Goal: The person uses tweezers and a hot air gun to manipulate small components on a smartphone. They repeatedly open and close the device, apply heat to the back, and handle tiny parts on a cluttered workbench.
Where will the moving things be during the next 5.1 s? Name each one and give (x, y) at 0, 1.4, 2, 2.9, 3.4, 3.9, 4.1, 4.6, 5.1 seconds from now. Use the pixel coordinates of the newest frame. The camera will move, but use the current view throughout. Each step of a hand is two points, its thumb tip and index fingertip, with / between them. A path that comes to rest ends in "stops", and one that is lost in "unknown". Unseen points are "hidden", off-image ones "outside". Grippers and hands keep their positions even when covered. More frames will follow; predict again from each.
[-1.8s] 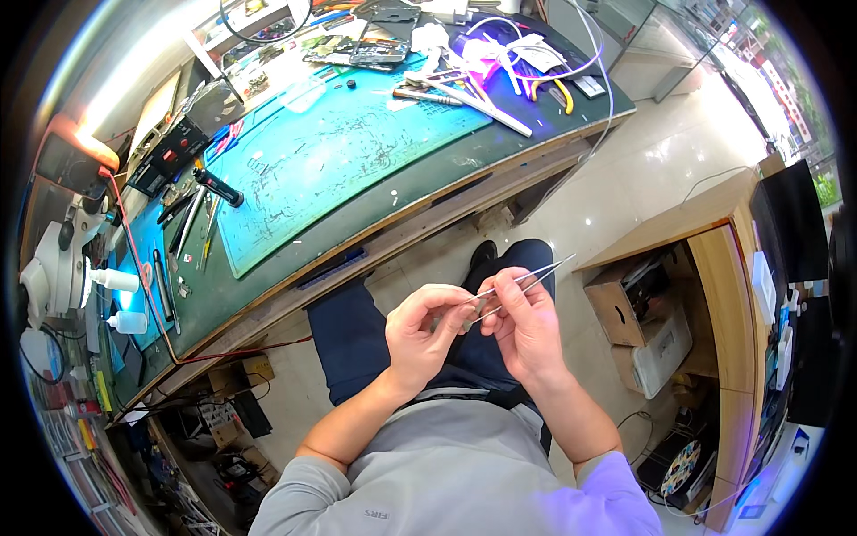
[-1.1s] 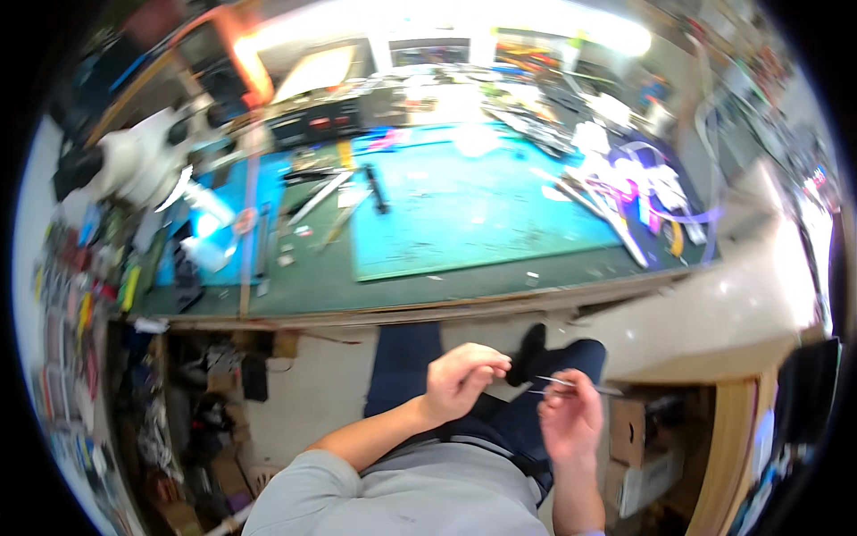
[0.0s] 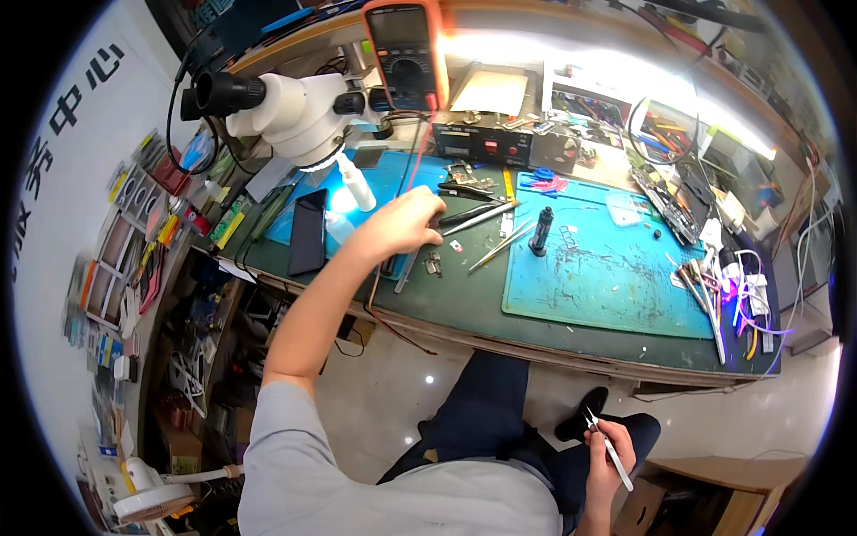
silver metal tweezers: (611, 450) (634, 439) (625, 437) (624, 452) (607, 481) (601, 487) (596, 491) stops
small brown sharpening stone: hidden hidden (435, 228) (564, 419) (573, 444) (571, 452) stops
left hand: (435, 242)/(439, 209) (421, 219)/(430, 192) (434, 242)/(429, 206) (547, 421)/(566, 404) (561, 446)/(571, 432) (563, 453)/(567, 448) (562, 456)/(565, 452) (558, 462)/(563, 456) (557, 463)/(562, 458)
right hand: (594, 435)/(597, 427) (620, 438)/(628, 415) (612, 434)/(617, 414) (605, 448)/(608, 433) (572, 469)/(584, 459) (567, 476)/(577, 472) (563, 478)/(572, 475) stops

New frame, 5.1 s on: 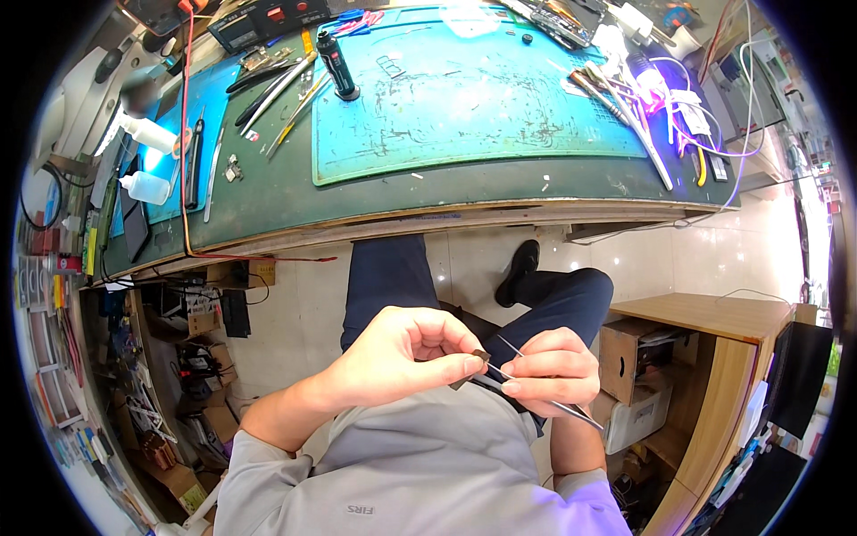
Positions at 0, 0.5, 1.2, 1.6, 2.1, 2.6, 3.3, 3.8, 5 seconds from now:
silver metal tweezers: (546, 394) (549, 395) (547, 394) (546, 391) (554, 363) (551, 373) (550, 384) (548, 386) (568, 355)
small brown sharpening stone: (473, 366) (473, 366) (470, 364) (473, 357) (478, 358) (474, 346) (475, 349) (476, 349) (485, 341)
left hand: (472, 367)/(478, 357) (473, 366)/(478, 358) (470, 365)/(474, 357) (469, 362)/(473, 354) (477, 351)/(485, 338) (474, 341)/(478, 336) (474, 347)/(477, 343) (474, 352)/(473, 348) (481, 330)/(486, 319)
right hand: (498, 381)/(500, 384) (497, 382)/(501, 386) (498, 380)/(498, 383) (499, 376)/(498, 380) (509, 366)/(515, 352) (503, 362)/(508, 355) (498, 369)/(499, 366) (499, 371)/(499, 370) (540, 376)/(536, 336)

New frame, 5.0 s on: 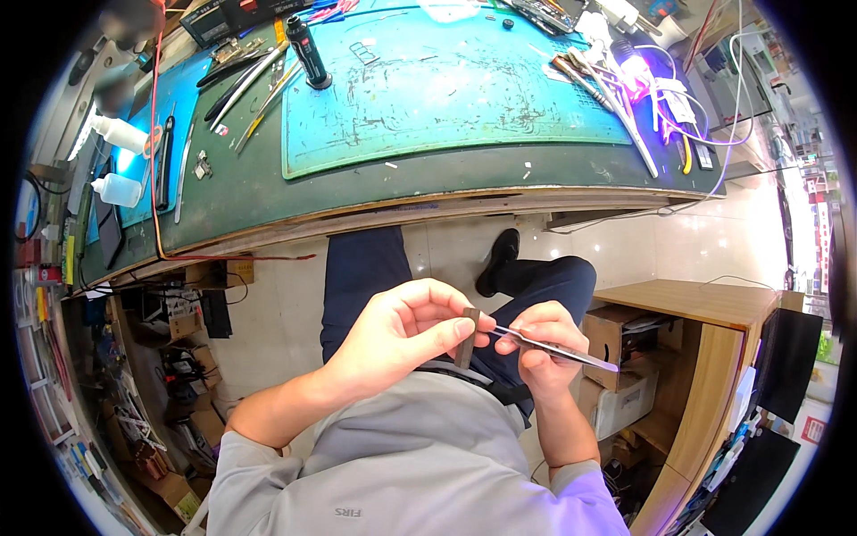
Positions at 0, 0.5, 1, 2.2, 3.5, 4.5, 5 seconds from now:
silver metal tweezers: (554, 348) (554, 379) (562, 375) (568, 351) (570, 113) (555, 94) (553, 92)
small brown sharpening stone: (467, 338) (470, 352) (475, 359) (461, 341) (218, 124) stops
left hand: (463, 325)/(468, 313) (463, 335)/(473, 324) (466, 342)/(473, 330) (450, 326)/(459, 314) (364, 176)/(382, 143) (436, 176)/(437, 125) (292, 175)/(297, 140)
right hand: (525, 371)/(520, 330) (499, 384)/(514, 358) (523, 392)/(523, 351) (557, 362)/(543, 321) (523, 149)/(533, 107) (571, 145)/(551, 116) (583, 135)/(571, 95)

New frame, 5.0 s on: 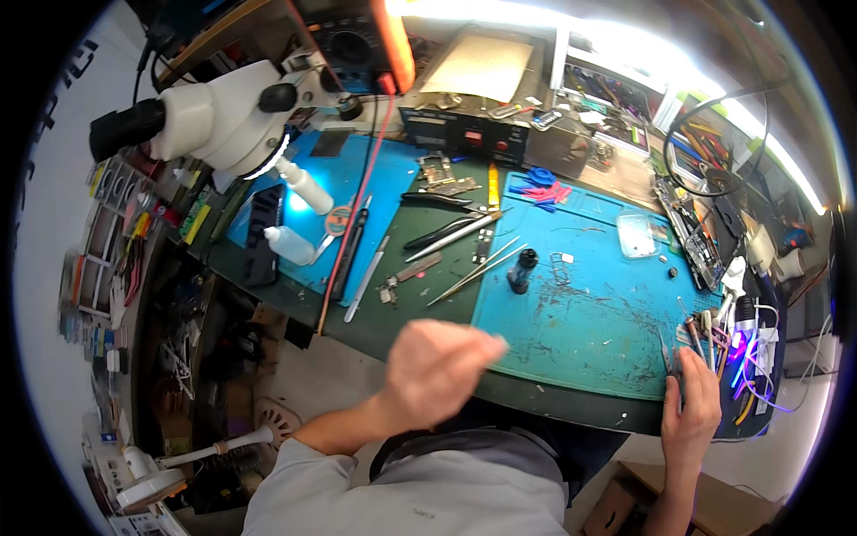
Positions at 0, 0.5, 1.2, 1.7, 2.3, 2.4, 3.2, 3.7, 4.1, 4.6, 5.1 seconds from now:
black rotary grinding pen: (349, 255) (352, 234) (406, 289) (416, 292) (408, 292) (406, 293) (404, 300) (566, 466) (687, 400) (684, 368) (678, 349)
left hand: (470, 356)/(491, 347) (355, 259)/(341, 235) (402, 295)/(436, 285) (415, 308)/(449, 299) (412, 315)/(440, 278) (409, 313)/(438, 278) (406, 321)/(439, 281) (560, 480)/(574, 478) (570, 403)/(592, 359) (563, 392)/(589, 355) (565, 387)/(589, 354)
right hand: (677, 384)/(686, 353) (664, 397)/(674, 368) (646, 406)/(654, 382) (646, 408)/(651, 389) (643, 408)/(647, 390) (642, 407)/(646, 391) (643, 404)/(646, 388) (570, 437)/(575, 427) (645, 381)/(653, 353) (608, 365)/(628, 346) (599, 354)/(614, 346)

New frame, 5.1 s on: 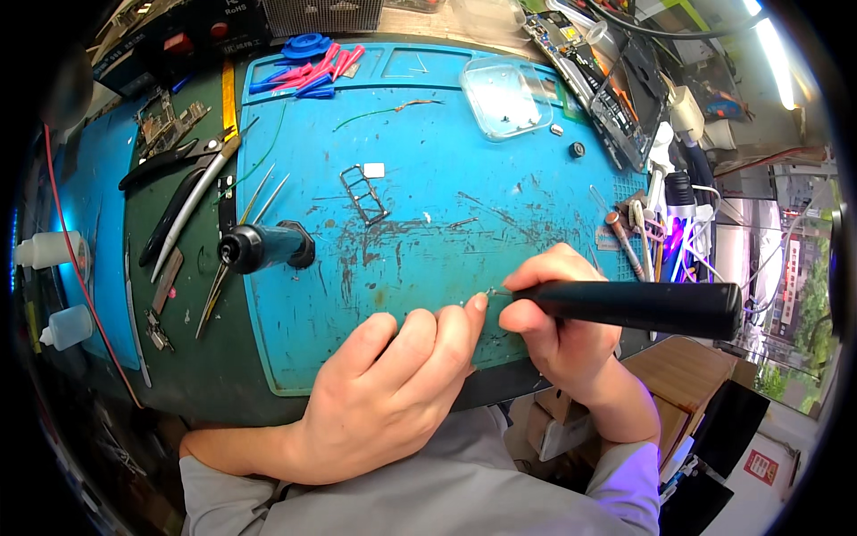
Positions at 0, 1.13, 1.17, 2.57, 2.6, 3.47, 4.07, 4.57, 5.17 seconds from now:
silver metal tweezers: (591, 278) (591, 278) (591, 278) (591, 278) (591, 278) (591, 278) (591, 278) (591, 278) (660, 236)
black rotary grinding pen: (623, 306) (630, 307) (631, 307) (628, 310) (628, 311) (624, 305) (624, 377) (413, 446) (107, 328)
left hand: (442, 360)/(463, 309) (445, 356)/(461, 304) (445, 355)/(461, 303) (446, 354)/(463, 306) (446, 354)/(463, 306) (441, 355)/(464, 303) (429, 351)/(469, 302) (399, 454)/(412, 412) (116, 307)/(94, 270)
right hand: (480, 326)/(503, 295) (470, 316)/(508, 294) (471, 316)/(508, 294) (469, 321)/(503, 300) (468, 321)/(502, 300) (466, 315)/(502, 292) (575, 339)/(623, 285) (432, 454)/(396, 467) (650, 256)/(664, 239)

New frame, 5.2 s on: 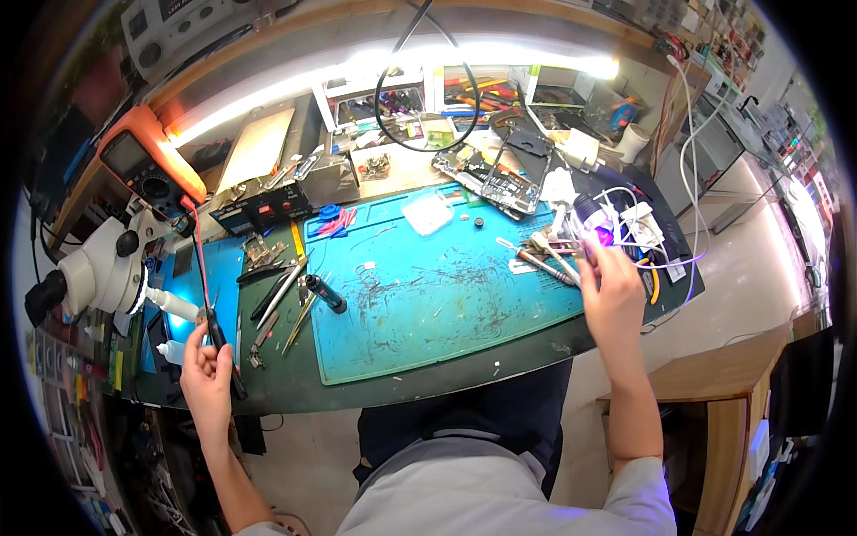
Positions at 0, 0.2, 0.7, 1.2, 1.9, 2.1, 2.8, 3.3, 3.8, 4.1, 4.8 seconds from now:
black rotary grinding pen: (221, 348) (234, 336) (241, 345) stops
black plastic phone midframe: (526, 155) (526, 155) (526, 164) (457, 337) (400, 350) (409, 349) (470, 291) (471, 273) (499, 288) (455, 344) (415, 337)
opened smartphone body: (487, 180) (487, 180) (487, 180) (487, 180) (490, 179) (499, 180) (497, 261) (489, 282) (506, 290) (465, 346) (422, 342)
left hand: (224, 348)/(210, 327) (241, 339)/(218, 309) (244, 341)/(215, 315) (388, 383)/(418, 294) (327, 312)/(451, 301) (337, 310)/(457, 301) (462, 257)/(466, 253) (496, 251)/(451, 242) (426, 295)/(413, 231) (421, 349)/(432, 332) (409, 354)/(404, 330)
right hand: (581, 266)/(586, 247) (583, 251)/(594, 234) (544, 187)/(553, 168) (516, 351)/(498, 326) (487, 202)/(515, 160) (494, 169)/(517, 157) (530, 273)/(521, 253) (513, 291)/(505, 260) (536, 271)/(505, 261) (487, 313)/(452, 304) (455, 349)/(441, 331)

